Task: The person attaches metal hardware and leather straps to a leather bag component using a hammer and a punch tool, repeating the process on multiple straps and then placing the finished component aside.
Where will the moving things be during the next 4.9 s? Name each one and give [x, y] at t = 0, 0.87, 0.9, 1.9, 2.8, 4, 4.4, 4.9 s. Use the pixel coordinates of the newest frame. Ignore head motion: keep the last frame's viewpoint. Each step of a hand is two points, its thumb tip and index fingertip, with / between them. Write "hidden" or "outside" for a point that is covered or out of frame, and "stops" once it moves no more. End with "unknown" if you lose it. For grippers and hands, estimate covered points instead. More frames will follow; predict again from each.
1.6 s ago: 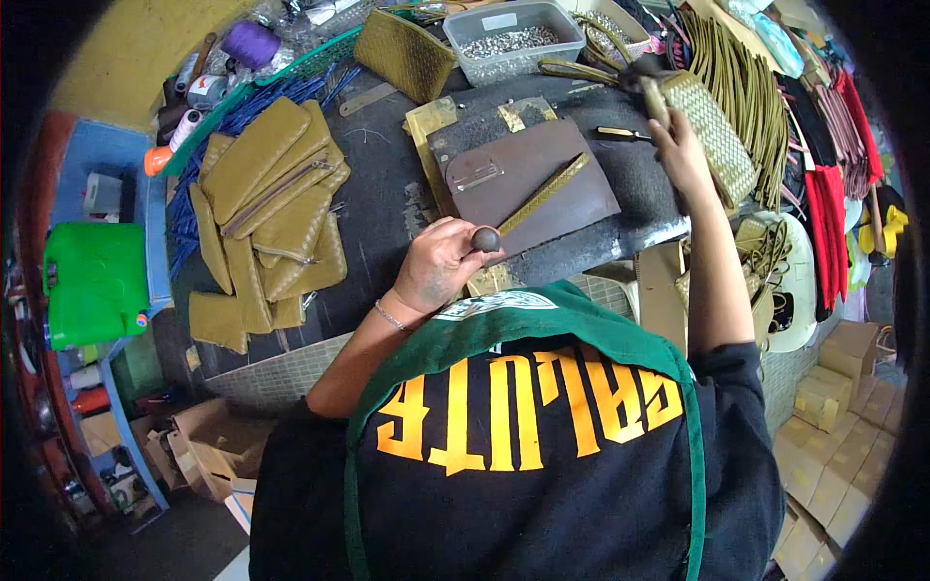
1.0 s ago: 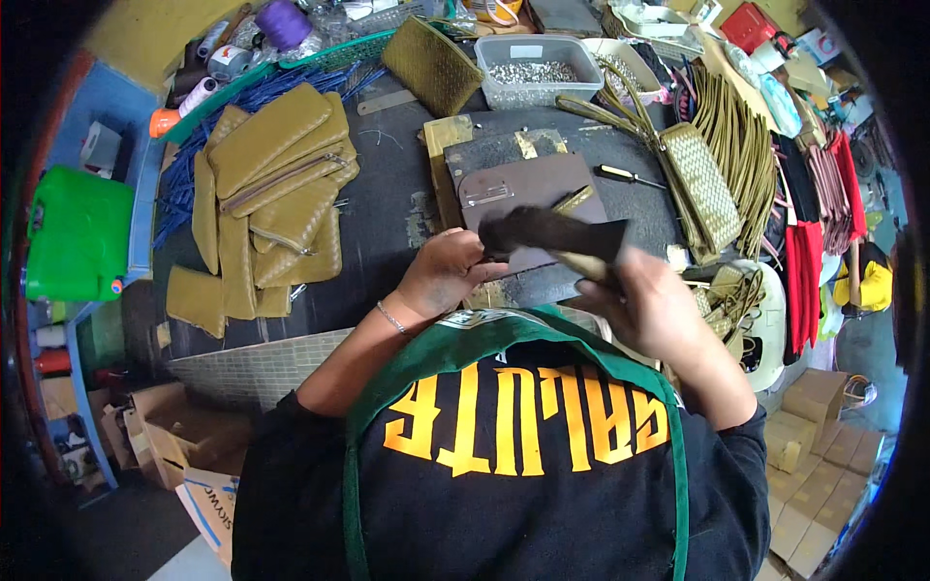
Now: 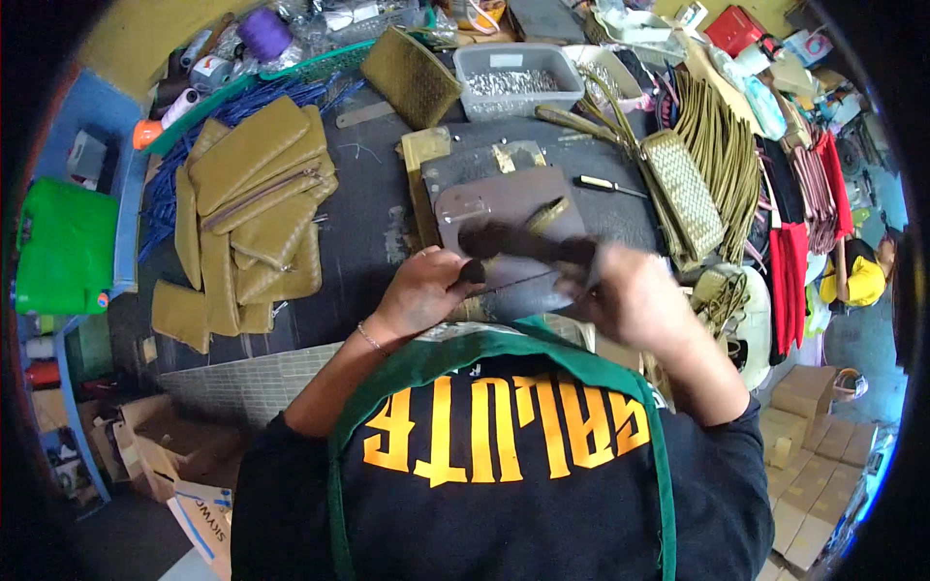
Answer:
wooden-handled hammer: [559, 259] [608, 175] stops
metal punch tool: [471, 273] [417, 241] [417, 241] [421, 245] [435, 259] [435, 260] [470, 274] [480, 276]
olive woven pouch with wrist strap: [541, 219] [448, 268] [448, 268] [439, 288] [472, 282] [474, 267] [497, 276] [514, 301]
left hand: [478, 285]/[478, 275] [438, 272]/[432, 263] [438, 272]/[432, 263] [440, 270]/[429, 266] [464, 284]/[441, 288] [455, 271]/[451, 276] [489, 291]/[474, 289] [499, 316]/[489, 298]
right hand: [574, 285]/[582, 247] [489, 259]/[477, 236] [489, 259]/[478, 239] [478, 274]/[463, 261] [490, 290]/[492, 276] [475, 281]/[471, 289] [504, 274]/[496, 281] [535, 288]/[519, 283]

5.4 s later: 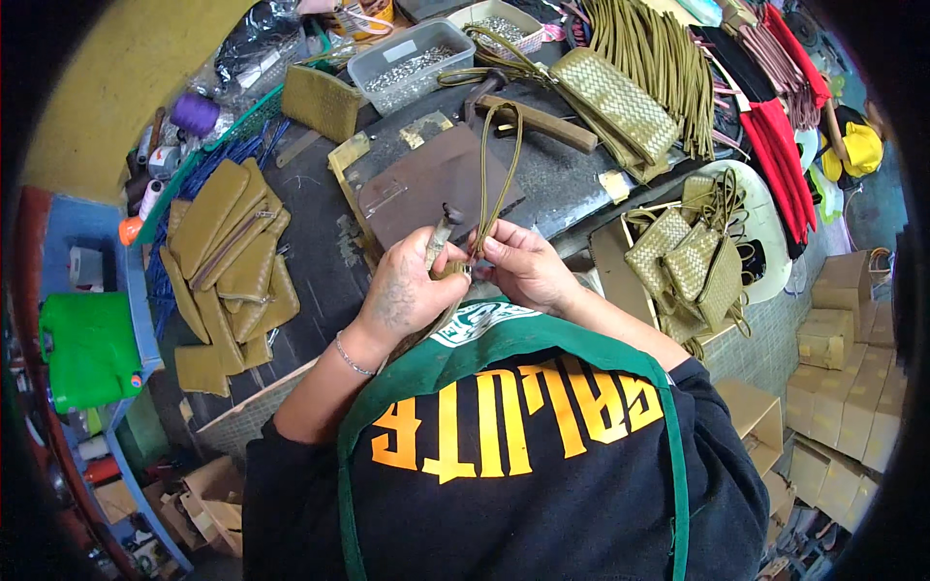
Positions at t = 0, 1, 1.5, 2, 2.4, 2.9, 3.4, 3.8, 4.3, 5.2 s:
metal punch tool: [440, 237] [433, 230] [410, 231] [381, 172] [382, 189] [345, 299] [348, 204] [316, 114] [352, 265] [395, 259]
olive woven pouch with wrist strap: [474, 257] [465, 258] [430, 281] [554, 237] [747, 290] hidden hidden hidden hidden hidden
olive woven pouch with wrist strap: [616, 103] [616, 103] [616, 103] [616, 103] [616, 103] [626, 91] [667, 1] [262, 260] [365, 309] [423, 232]
left hand: [461, 276]/[437, 267] [458, 262]/[439, 260] [422, 259]/[409, 253] [412, 191]/[417, 172] [412, 204]/[400, 211] [375, 294]/[367, 302] [395, 228]/[380, 199] [343, 154]/[342, 121] [383, 280]/[360, 291] [400, 258]/[391, 251]
right hand: [486, 239]/[469, 236] [494, 210]/[492, 208] [472, 201]/[471, 212] [594, 207]/[582, 200] [768, 223]/[771, 224] [530, 81]/[538, 66] outside [316, 53]/[324, 69] [390, 176]/[400, 190] [456, 197]/[489, 171]

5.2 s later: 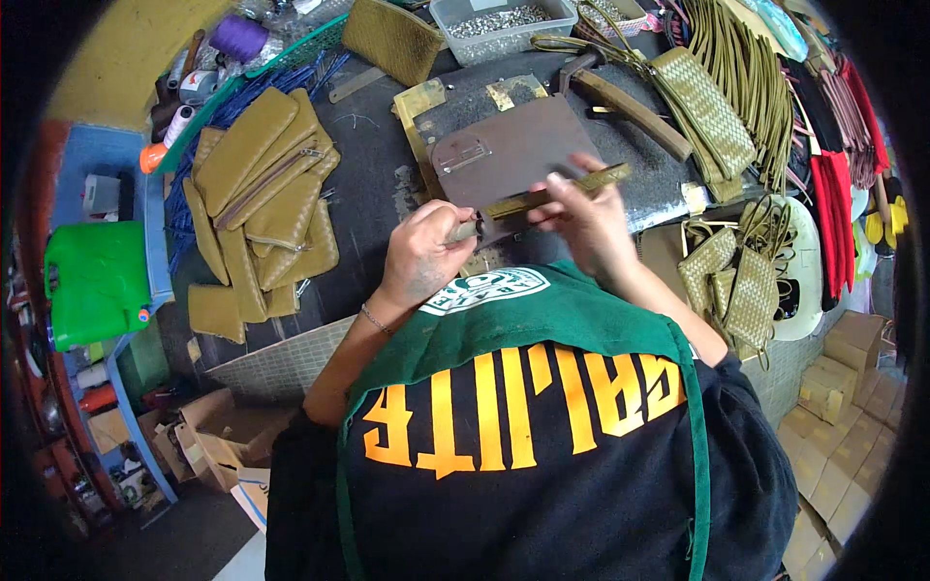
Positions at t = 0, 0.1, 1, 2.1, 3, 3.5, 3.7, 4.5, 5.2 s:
metal punch tool: [465, 229] [465, 231] [446, 228] [444, 217] [445, 215] [448, 214] [452, 220] [468, 226] [456, 220]
olive woven pouch with wrist strap: [506, 208] [507, 206] [474, 226] [464, 231] [471, 232] [474, 230] [471, 230] [501, 213] [476, 231]
left hand: [471, 229]/[463, 219] [470, 233]/[466, 223] [462, 241]/[447, 241] [472, 236]/[451, 240] [474, 234]/[449, 243] [475, 234]/[450, 246] [474, 238]/[452, 243] [473, 236]/[462, 227] [475, 242]/[467, 232]
right hand: [551, 177]/[580, 154] [572, 183]/[620, 136] [529, 214]/[498, 213] [502, 234]/[487, 225] [510, 230]/[491, 220] [505, 239]/[496, 225] [505, 237]/[496, 224] [552, 204]/[523, 169] [498, 239]/[489, 226]

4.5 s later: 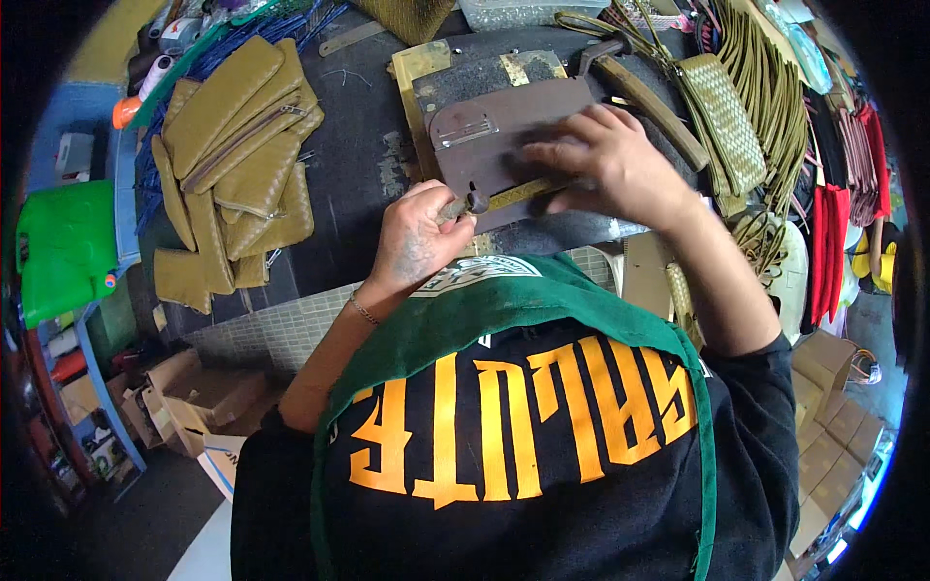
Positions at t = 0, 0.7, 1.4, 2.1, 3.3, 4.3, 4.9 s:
wooden-handled hammer: [647, 102] [647, 102] [647, 102] [632, 89] [579, 218] [625, 44] [631, 86]
metal punch tool: [461, 206] [448, 198] [453, 198] [469, 209] [474, 199] [443, 182] [410, 171]
olive woven pouch with wrist strap: [501, 199] [472, 215] [480, 214] [514, 203] hidden [500, 208] [441, 234]
left hand: [465, 218]/[454, 206] [467, 224]/[459, 212] [474, 214]/[475, 203] [483, 220]/[481, 211] [491, 222]/[492, 207] [461, 199]/[466, 189] [442, 205]/[434, 195]
right hand: [558, 195]/[532, 153] [492, 225]/[485, 210] [489, 225]/[490, 209] [596, 128]/[604, 82] [629, 258]/[646, 216] [650, 83]/[659, 52] [503, 222]/[505, 198]

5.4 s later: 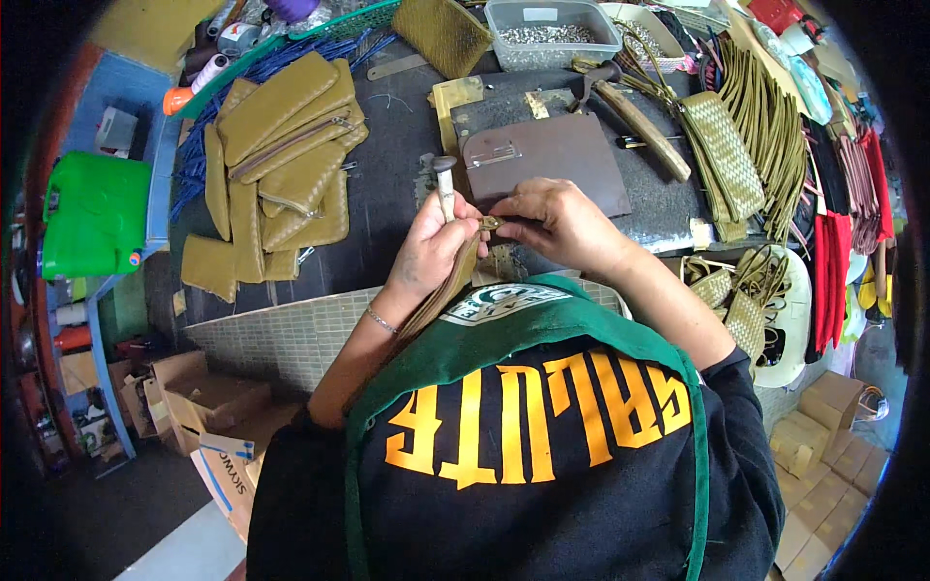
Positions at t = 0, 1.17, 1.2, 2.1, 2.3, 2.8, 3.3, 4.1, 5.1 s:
metal punch tool: [446, 189] [459, 265] [459, 268] [397, 187] [388, 188] [405, 196] [444, 178] [486, 182] [358, 192]
olive woven pouch with wrist strap: [468, 253] [478, 219] [478, 219] [432, 243] [426, 250] [449, 199] [466, 232] [502, 218] [734, 274]
left hand: [471, 220]/[462, 211] [456, 229]/[440, 241] [457, 233]/[440, 245] [439, 202]/[420, 204] [426, 198]/[410, 203] [442, 203]/[423, 209] [476, 203]/[462, 206] [508, 206]/[500, 206] [374, 196]/[391, 185]
right hand: [504, 234]/[498, 214] [513, 220]/[515, 196] [510, 222]/[512, 197] [539, 153]/[531, 114] [500, 183]/[504, 172] [452, 191]/[453, 201] [511, 152]/[497, 159] [510, 188]/[505, 192] [762, 209]/[779, 205]

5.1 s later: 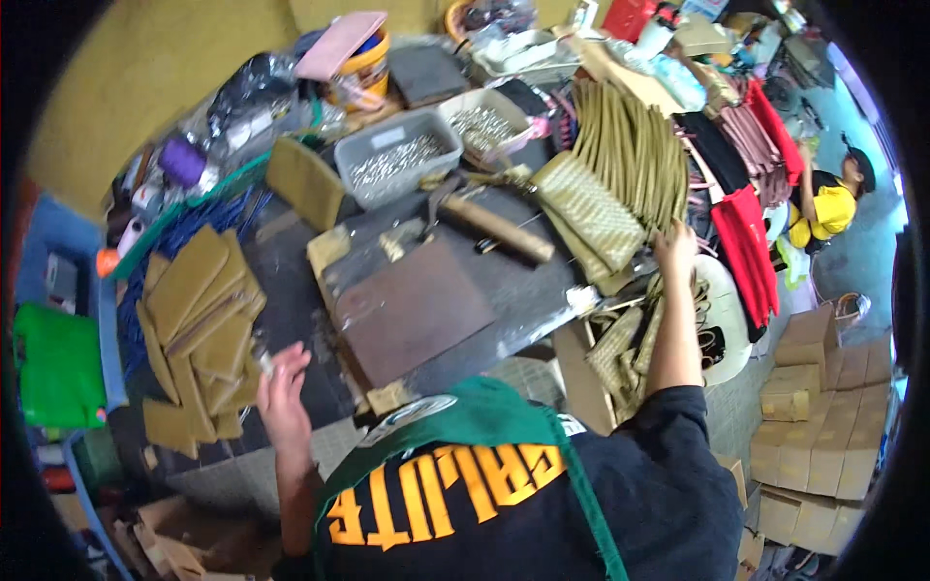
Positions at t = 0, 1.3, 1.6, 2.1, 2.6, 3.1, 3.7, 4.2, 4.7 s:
metal punch tool: [264, 363] [249, 256] [276, 353] [343, 354] [358, 351] [358, 349] [364, 371] [361, 361] [376, 373]
olive woven pouch with wrist strap: [589, 209] [279, 373] [312, 425] [349, 411] [363, 397] [366, 400] [372, 408] [383, 368] [392, 368]
left hand: [277, 364]/[290, 350] [301, 289]/[272, 272] [313, 373]/[289, 380] [361, 378]/[343, 380] [378, 379]/[348, 380] [384, 366]/[359, 380] [382, 391]/[367, 390] [382, 374]/[367, 367] [380, 375]/[370, 374]
right hand: [658, 235]/[675, 222] [273, 235]/[261, 236] [301, 311]/[300, 318] [406, 293]/[414, 290] [473, 307]/[478, 289] [438, 351]/[416, 324] [419, 367]/[400, 363] stops

